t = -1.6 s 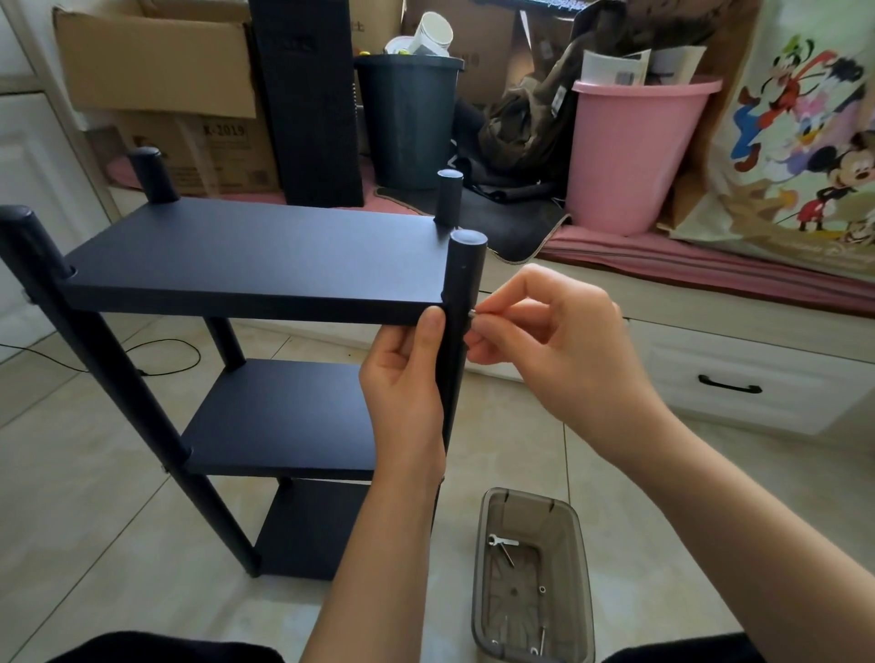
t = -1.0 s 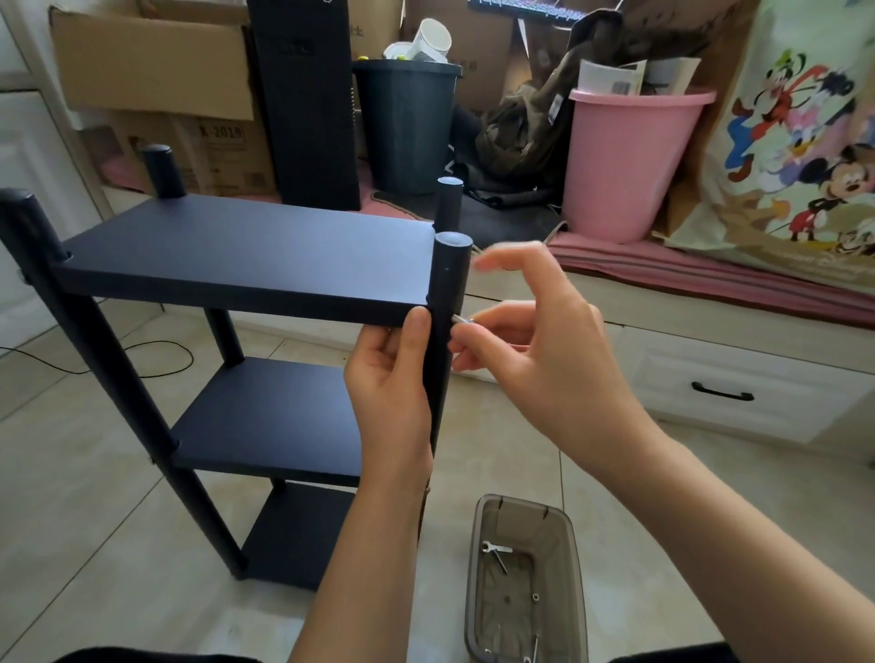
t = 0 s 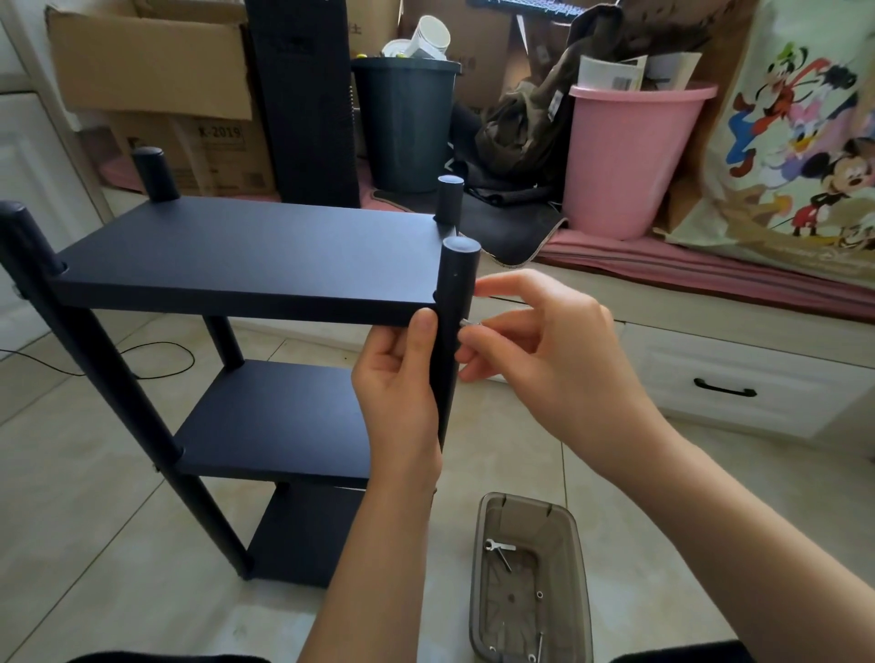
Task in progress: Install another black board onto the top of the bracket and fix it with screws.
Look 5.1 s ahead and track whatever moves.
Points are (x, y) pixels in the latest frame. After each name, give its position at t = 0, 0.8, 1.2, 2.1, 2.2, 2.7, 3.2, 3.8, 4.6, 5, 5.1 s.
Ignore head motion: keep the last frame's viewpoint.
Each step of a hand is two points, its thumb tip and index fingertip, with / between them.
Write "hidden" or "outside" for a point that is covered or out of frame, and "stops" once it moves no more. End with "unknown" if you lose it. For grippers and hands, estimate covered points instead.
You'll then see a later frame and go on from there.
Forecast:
black three-tier shelf rack: (276, 390) (274, 392) (275, 391) (272, 392) (271, 391) (269, 393) (267, 394) (253, 398) (252, 387) stops
left hand: (429, 309)/(447, 308) (434, 321)/(449, 317) (434, 315)/(449, 315) (434, 330)/(448, 325) (436, 324)/(447, 323) (430, 325)/(447, 319) (430, 328)/(438, 316) (431, 334)/(434, 323) stops
right hand: (466, 331)/(468, 292) (474, 341)/(482, 335) (472, 338)/(483, 337) (476, 338)/(483, 342) (477, 338)/(484, 341) (470, 336)/(484, 341) (477, 341)/(489, 339) (478, 343)/(487, 340) stops

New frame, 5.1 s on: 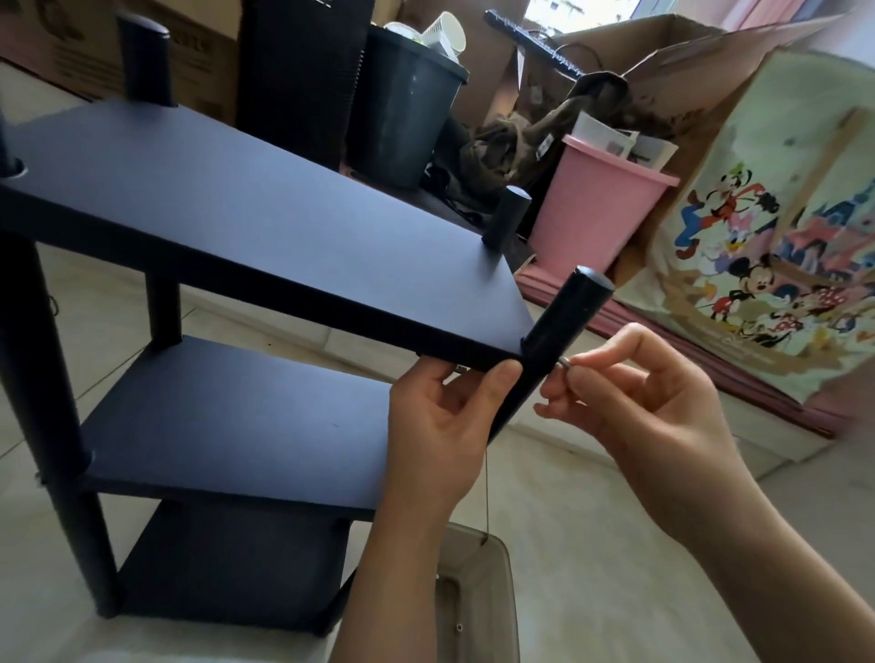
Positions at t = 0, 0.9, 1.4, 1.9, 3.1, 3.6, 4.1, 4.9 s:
black three-tier shelf rack: (252, 387) (250, 385) (253, 385) (290, 400) (365, 451) (395, 453) (391, 448) (317, 415)
left hand: (506, 364)/(501, 342) (505, 369)/(499, 345) (504, 359)/(501, 342) (499, 351)/(514, 382) (511, 362)/(528, 312) (538, 357)/(551, 343) (534, 350)/(533, 332) (491, 373)/(488, 381)
right hand: (576, 376)/(584, 382) (560, 374)/(576, 376) (562, 370)/(571, 371) (549, 368)/(568, 373) (551, 371)/(582, 374) (550, 376)/(582, 376) (550, 368)/(580, 373) (548, 367)/(569, 370)

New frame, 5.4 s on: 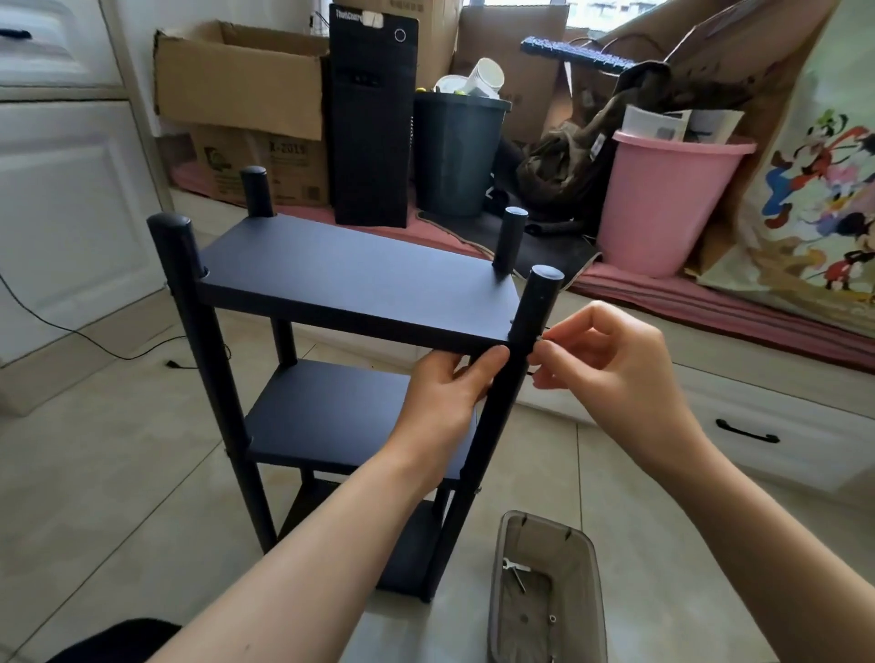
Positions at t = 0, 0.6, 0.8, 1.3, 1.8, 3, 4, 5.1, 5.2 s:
left hand: (501, 344)/(512, 339) (498, 334)/(510, 330) (499, 329)/(509, 325) stops
right hand: (534, 347)/(548, 347) (527, 338)/(549, 346) (529, 338)/(551, 344) (538, 341)/(553, 339) (539, 344)/(558, 348) (525, 341)/(548, 243) (520, 334)/(532, 249) (526, 348)/(535, 250) (526, 343)/(543, 245)

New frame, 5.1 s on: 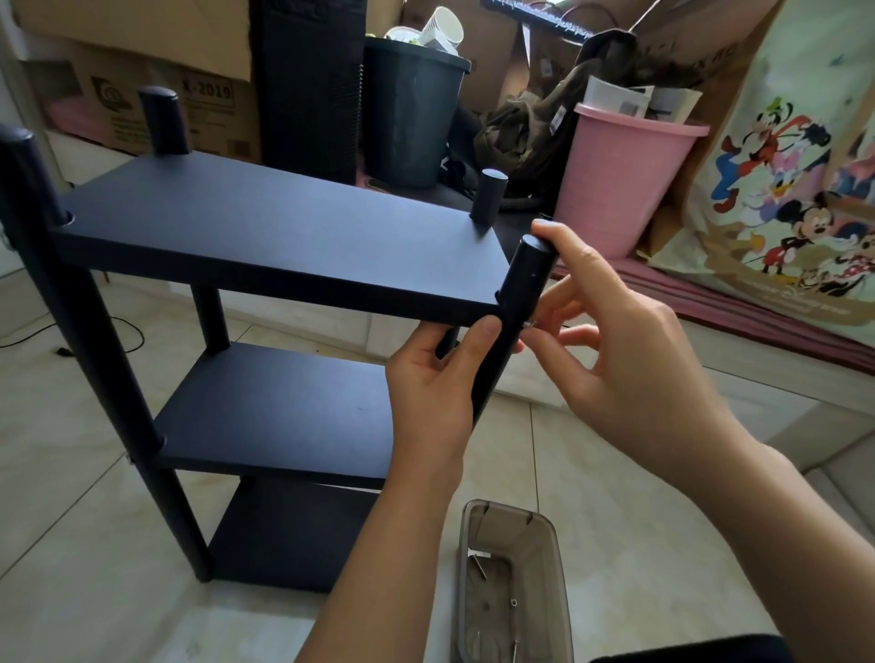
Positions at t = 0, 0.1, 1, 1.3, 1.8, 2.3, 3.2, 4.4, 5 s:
black three-tier shelf rack: (287, 380) (286, 380) (286, 380) (285, 381) (285, 380) (284, 380) (319, 404) (303, 397) (296, 397)
left hand: (490, 316)/(493, 306) (492, 316)/(495, 306) (491, 316)/(496, 304) (494, 316)/(497, 305) (490, 314)/(494, 305) (484, 316)/(485, 302) (457, 280)/(456, 299) (516, 314)/(488, 271) (505, 321)/(473, 277)
right hand: (520, 336)/(535, 217) (521, 331)/(547, 211) (529, 315)/(543, 221) (524, 321)/(549, 219) (532, 333)/(559, 217) (529, 323)/(546, 226) (498, 316)/(500, 283) (500, 263)/(462, 299) (499, 261)/(451, 291)

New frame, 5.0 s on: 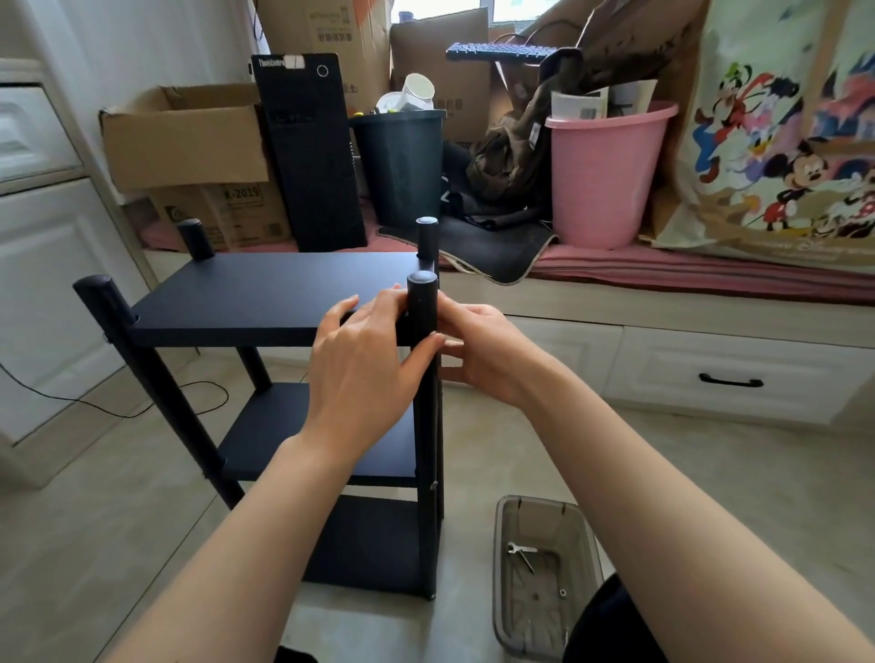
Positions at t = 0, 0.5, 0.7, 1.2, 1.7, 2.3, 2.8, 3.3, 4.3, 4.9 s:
black three-tier shelf rack: (290, 410) (307, 418) (315, 408) (332, 391) (339, 395) (335, 397) (312, 408) (299, 412) (141, 453) (307, 478)
small silver nut: (562, 592) (562, 592) (562, 592) hidden hidden hidden (507, 487) hidden hidden hidden
left hand: (433, 332)/(403, 305) (437, 325)/(406, 301) (437, 325)/(404, 302) (435, 322)/(407, 300) (439, 319)/(410, 293) (440, 320)/(413, 292) (447, 324)/(412, 304) (443, 323)/(405, 291) (41, 291)/(5, 303) (168, 481)/(157, 483)
right hand: (426, 288)/(403, 316) (537, 436)/(526, 448) (533, 517)/(527, 522) (553, 591)/(551, 592) (551, 584)/(549, 587) (552, 581)/(544, 592) (512, 488)/(504, 492) (463, 382)/(440, 400) (196, 302)/(189, 324) (269, 406)/(265, 428)

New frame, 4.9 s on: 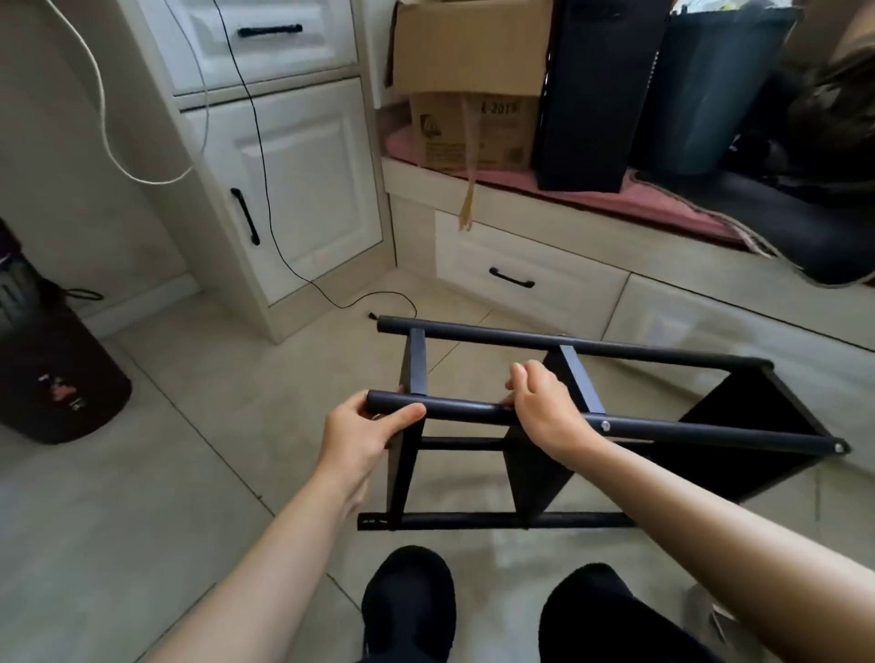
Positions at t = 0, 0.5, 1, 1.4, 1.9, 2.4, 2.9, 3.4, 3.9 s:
black three-tier shelf rack: (547, 458) (534, 459) (519, 462) (509, 444) (498, 437) (504, 437) (512, 447) stops
small silver screw: hidden hidden hidden (396, 466) (396, 467) (394, 472) (389, 493) stops
left hand: (426, 413)/(404, 404) (405, 462)/(384, 455) (406, 468)/(381, 395) (405, 465)/(420, 411) (405, 467)/(419, 415) (404, 470)/(414, 412) (401, 490)/(411, 433) (402, 488)/(411, 435) (401, 493)/(411, 441)
right hand: (514, 362)/(505, 384) (482, 404)/(484, 424) (434, 359)/(442, 368) (393, 359)/(406, 359) (395, 359)/(408, 359) (426, 422)/(420, 423) (397, 472)/(394, 475) (393, 477)/(395, 479) (392, 477)/(398, 486)

